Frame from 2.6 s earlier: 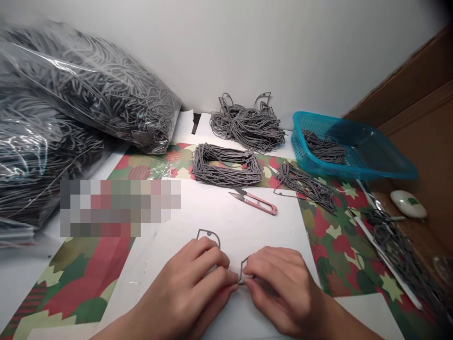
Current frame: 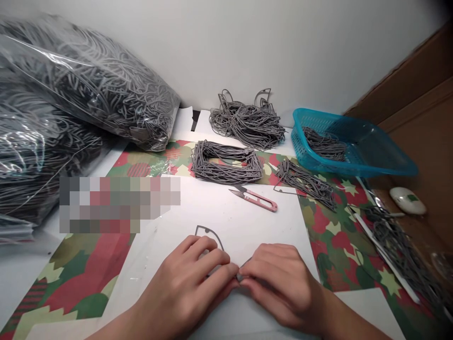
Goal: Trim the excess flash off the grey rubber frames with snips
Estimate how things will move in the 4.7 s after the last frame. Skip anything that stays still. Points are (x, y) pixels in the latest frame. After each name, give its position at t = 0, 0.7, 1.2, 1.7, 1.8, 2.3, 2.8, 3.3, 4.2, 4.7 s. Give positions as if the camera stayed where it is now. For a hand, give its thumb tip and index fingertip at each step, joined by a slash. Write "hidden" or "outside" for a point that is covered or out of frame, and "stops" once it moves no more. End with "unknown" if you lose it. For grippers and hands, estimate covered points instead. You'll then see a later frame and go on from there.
pink thread snips: (254, 197) (254, 197) (254, 197) (254, 197) (254, 197) (259, 212) (257, 216) (267, 218) (272, 235) (271, 249)
left hand: (233, 272)/(238, 274) (231, 274)/(241, 273) (238, 279)/(241, 277) (232, 273)/(242, 270) (231, 272)/(239, 270) (227, 265)/(231, 267) (226, 258)/(230, 260) stops
right hand: (248, 280)/(241, 286) (249, 279)/(245, 291) (243, 283)/(242, 292) (246, 268)/(245, 279) (254, 248)/(253, 259) (264, 222)/(263, 219) (269, 226)/(269, 235) (274, 231)/(262, 210) (270, 240)/(259, 244) (268, 251)/(260, 257)

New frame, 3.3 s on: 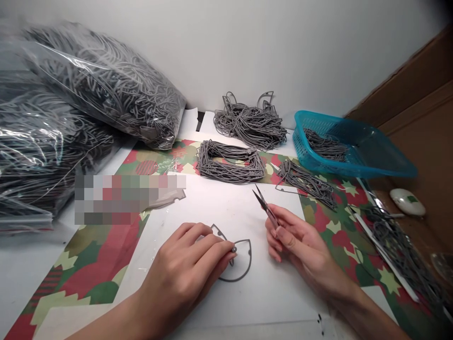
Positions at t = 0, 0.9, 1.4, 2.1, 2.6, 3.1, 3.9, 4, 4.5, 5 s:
pink thread snips: (270, 213) (274, 229) (273, 242) (260, 260) stops
right hand: (276, 226)/(264, 207) (272, 234)/(261, 239) (271, 244)/(262, 251) (251, 266)/(261, 276) (250, 265)/(262, 276) (250, 265)/(261, 279) (251, 263)/(261, 275) stops

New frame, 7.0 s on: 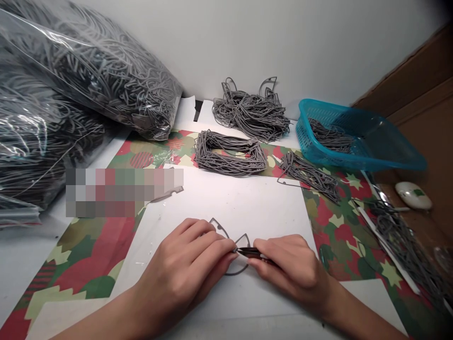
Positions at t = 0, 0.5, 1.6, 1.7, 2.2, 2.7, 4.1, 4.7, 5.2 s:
pink thread snips: (262, 255) (262, 257) (261, 255) (261, 255) (261, 255) (261, 256) (261, 260) (269, 250) (289, 206)
left hand: (229, 250)/(235, 254) (230, 250)/(238, 256) (230, 249)/(241, 260) (230, 249)/(241, 259) (229, 251)/(240, 262) (229, 251)/(239, 260) (227, 252)/(233, 270) (228, 252)/(235, 270) (224, 249)/(206, 283)
right hand: (253, 260)/(256, 268) (253, 262)/(253, 265) (255, 262)/(253, 259) (255, 262)/(252, 257) (255, 260)/(254, 259) (254, 261)/(254, 258) (255, 265)/(254, 260) (259, 257)/(258, 247) (278, 203)/(279, 195)

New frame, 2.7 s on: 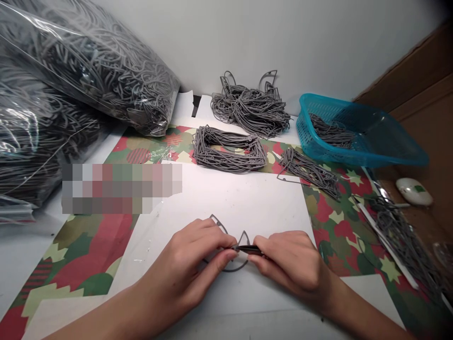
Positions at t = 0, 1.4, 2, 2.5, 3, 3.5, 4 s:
grey rubber frame: (231, 246) (230, 247) (230, 248) (227, 254) (226, 246) (229, 225) (223, 220)
pink thread snips: (260, 252) (260, 257) (268, 247) (289, 203) (298, 191) stops
left hand: (227, 248)/(238, 256) (225, 249)/(231, 267) (227, 248)/(233, 267) (223, 245)/(204, 280) (220, 254)/(247, 237) (206, 223)/(218, 214) (202, 217)/(208, 218)
right hand: (253, 257)/(253, 255) (254, 262)/(253, 256) (257, 253)/(257, 244) (277, 200)/(279, 192) (277, 213)/(267, 203) (264, 232)/(261, 200) (264, 230)/(262, 193)

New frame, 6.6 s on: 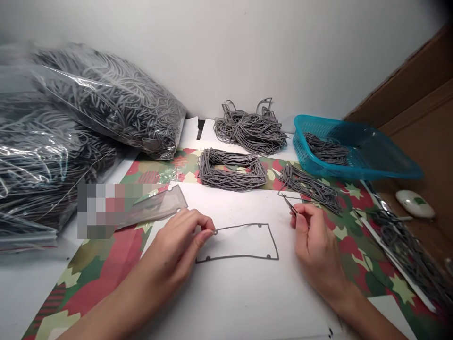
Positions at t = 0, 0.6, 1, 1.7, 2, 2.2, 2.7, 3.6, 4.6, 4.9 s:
grey rubber frame: (237, 243) (235, 248) (245, 258) (248, 261) (248, 262) (248, 260) (249, 262) stops
pink thread snips: (297, 212) (280, 254) (271, 311) (270, 300) (274, 290) (275, 284) (270, 284) stops
left hand: (204, 229)/(208, 240) (216, 241)/(218, 255) (227, 263)/(231, 282) (234, 286)/(244, 300) (237, 285)/(247, 296) (229, 276)/(242, 291) (228, 278)/(245, 291) (236, 282)/(245, 286) (230, 280)/(246, 286) (233, 280)/(244, 297)
right hand: (300, 216)/(293, 212) (275, 259)/(275, 248) (268, 289)/(252, 286) (263, 292)/(250, 288) (260, 290)/(254, 289) (264, 284)/(254, 284) (265, 289)/(253, 295) (257, 299)/(249, 301) (257, 297)/(253, 302) (253, 306)/(250, 302)

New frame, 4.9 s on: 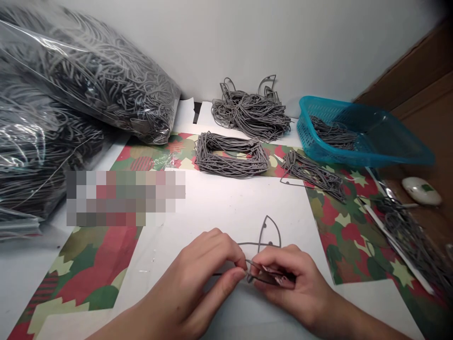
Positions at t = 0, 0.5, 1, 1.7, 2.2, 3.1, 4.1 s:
pink thread snips: (273, 274) (276, 266) (276, 261) (273, 260) (271, 260) (278, 262) (280, 257)
left hand: (234, 267)/(246, 284) (242, 277)/(242, 291) (244, 281)/(243, 289) (238, 280)/(244, 295) (234, 288)/(228, 305) (245, 277)/(254, 278) (242, 269)/(254, 285)
right hand: (254, 292)/(251, 289) (253, 276)/(257, 281) (252, 270)/(257, 272) (247, 275)/(247, 272) (247, 271)/(246, 268) (255, 275)/(260, 291) (289, 252)/(262, 274)

